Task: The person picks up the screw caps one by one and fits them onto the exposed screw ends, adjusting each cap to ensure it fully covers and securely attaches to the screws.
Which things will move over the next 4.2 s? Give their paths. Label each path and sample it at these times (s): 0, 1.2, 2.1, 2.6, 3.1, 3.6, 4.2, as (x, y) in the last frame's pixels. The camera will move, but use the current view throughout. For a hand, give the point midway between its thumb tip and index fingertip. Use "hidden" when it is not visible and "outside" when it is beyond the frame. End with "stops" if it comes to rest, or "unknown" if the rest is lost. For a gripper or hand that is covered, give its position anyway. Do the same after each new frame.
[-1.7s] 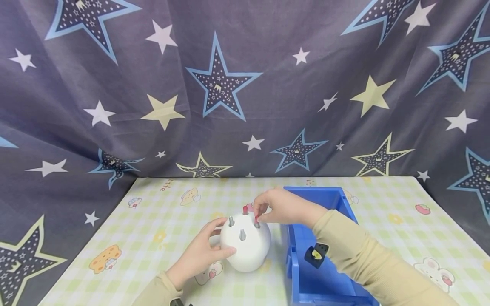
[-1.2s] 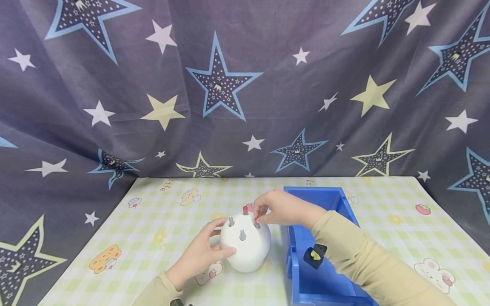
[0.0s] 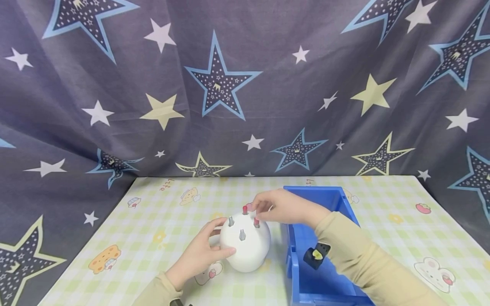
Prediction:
right hand: (249, 214) (276, 188) (289, 202) (290, 215) (289, 228) (288, 231) (289, 235)

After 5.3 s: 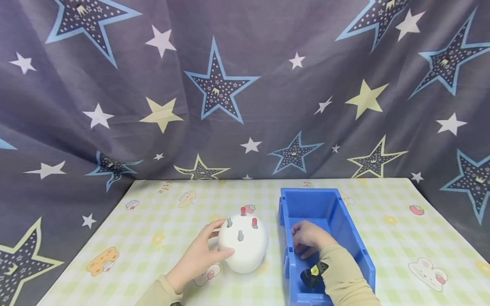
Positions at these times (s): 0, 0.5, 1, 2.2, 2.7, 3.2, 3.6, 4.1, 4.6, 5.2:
red screw cap: hidden hidden hidden hidden hidden hidden (291, 216) (293, 207) (292, 196) (285, 185)
right hand: (286, 243) (286, 243) (286, 243) (288, 238) (285, 227) (283, 222) (283, 215) (284, 205) (285, 193) (279, 184)

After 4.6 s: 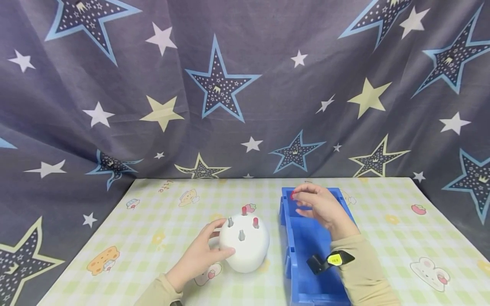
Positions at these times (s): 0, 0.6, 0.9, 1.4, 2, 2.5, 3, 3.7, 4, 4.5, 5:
red screw cap: (293, 196) (287, 185) (280, 182) (276, 180) (277, 178) (278, 176) (276, 176) (273, 179) (271, 182) (267, 184) (250, 194)
right hand: (287, 193) (281, 183) (273, 181) (271, 180) (272, 178) (271, 177) (270, 177) (269, 180) (267, 184) (262, 186) (245, 194)

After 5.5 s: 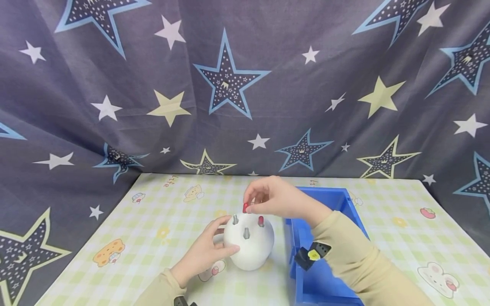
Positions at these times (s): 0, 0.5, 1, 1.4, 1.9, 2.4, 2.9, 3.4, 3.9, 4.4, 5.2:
red screw cap: (246, 207) (241, 216) (246, 222) (247, 223) (247, 225) (247, 227) stops
right hand: (240, 209) (238, 217) (242, 221) (244, 223) (243, 224) stops

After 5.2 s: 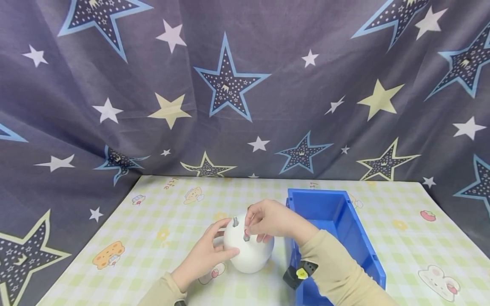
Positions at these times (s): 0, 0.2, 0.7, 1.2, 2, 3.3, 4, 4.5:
right hand: (241, 229) (241, 229) (241, 222) (249, 210) (278, 193) (290, 210) (291, 223) (291, 229)

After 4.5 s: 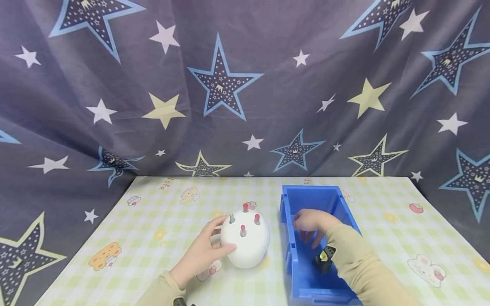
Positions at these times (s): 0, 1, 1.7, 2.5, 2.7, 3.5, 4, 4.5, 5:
right hand: (286, 225) (284, 236) (284, 241) (285, 245) (285, 246) (288, 248) (289, 245) (289, 239) (290, 231)

